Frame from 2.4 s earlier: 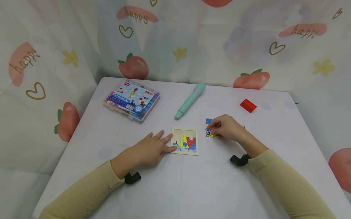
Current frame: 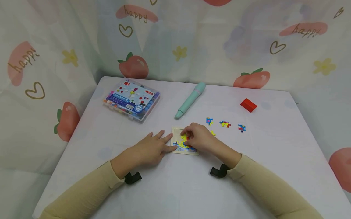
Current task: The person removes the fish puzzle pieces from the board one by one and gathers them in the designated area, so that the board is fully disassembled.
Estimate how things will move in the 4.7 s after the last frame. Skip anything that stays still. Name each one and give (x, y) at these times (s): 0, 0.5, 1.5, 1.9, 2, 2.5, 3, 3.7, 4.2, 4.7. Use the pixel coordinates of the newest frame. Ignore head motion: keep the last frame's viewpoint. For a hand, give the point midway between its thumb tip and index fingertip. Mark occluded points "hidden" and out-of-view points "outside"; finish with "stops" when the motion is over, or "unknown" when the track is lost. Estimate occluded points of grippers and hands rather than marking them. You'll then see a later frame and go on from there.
yellow fish-body puzzle piece: (184, 140) (184, 140) (184, 140) (184, 139) (185, 139) (185, 139) (191, 137) (226, 132) (225, 136) (225, 136)
right hand: (189, 139) (188, 141) (189, 138) (189, 139) (189, 138) (191, 137) (198, 135) (230, 130) stops

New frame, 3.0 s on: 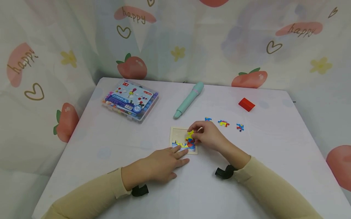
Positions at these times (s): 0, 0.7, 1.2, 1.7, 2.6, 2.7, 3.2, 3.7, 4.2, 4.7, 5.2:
yellow fish-body puzzle piece: (190, 136) (224, 131) (224, 135) stops
right hand: (197, 134) (228, 130) (229, 133) (228, 132) (223, 129) (219, 130) (201, 137) (194, 139) stops

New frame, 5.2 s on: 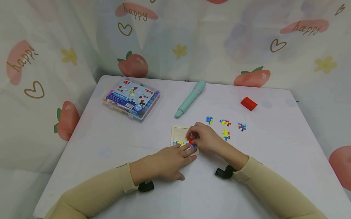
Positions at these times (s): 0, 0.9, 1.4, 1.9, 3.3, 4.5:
red fish-body puzzle piece: (191, 139) (192, 138) (210, 137) (240, 139) (242, 138) (243, 138)
right hand: (196, 140) (197, 137) (215, 135) (243, 136) (248, 137) (187, 142)

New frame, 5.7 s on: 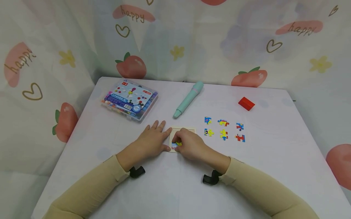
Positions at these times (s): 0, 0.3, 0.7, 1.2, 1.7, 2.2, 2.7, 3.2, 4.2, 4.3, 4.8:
light blue corner puzzle piece: (175, 145) (176, 145) (175, 144) (175, 145) (177, 145) (179, 144) (201, 141) (208, 146) (209, 147) (209, 147) hidden
right hand: (181, 146) (181, 146) (180, 145) (181, 145) (183, 143) (185, 142) (205, 139) (213, 144) (213, 143) (214, 142) (197, 141)

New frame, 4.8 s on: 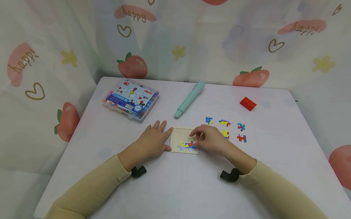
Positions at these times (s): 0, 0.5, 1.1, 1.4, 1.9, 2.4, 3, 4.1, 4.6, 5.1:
yellow and blue edge puzzle piece: (184, 147) (184, 147) (183, 146) (183, 146) (182, 146) (183, 146) (183, 145) (223, 148) stops
right hand: (198, 141) (187, 146) (188, 147) (188, 146) (188, 145) (190, 145) (190, 144) (228, 145) (230, 147) (231, 145)

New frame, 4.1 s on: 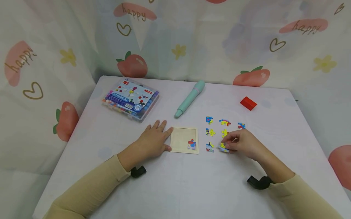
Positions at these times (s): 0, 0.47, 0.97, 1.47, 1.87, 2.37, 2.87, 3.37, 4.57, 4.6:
right hand: (228, 145) (230, 147) (231, 145) (217, 140) (198, 144) (195, 145) (195, 146) (195, 146) (197, 144) (198, 144)

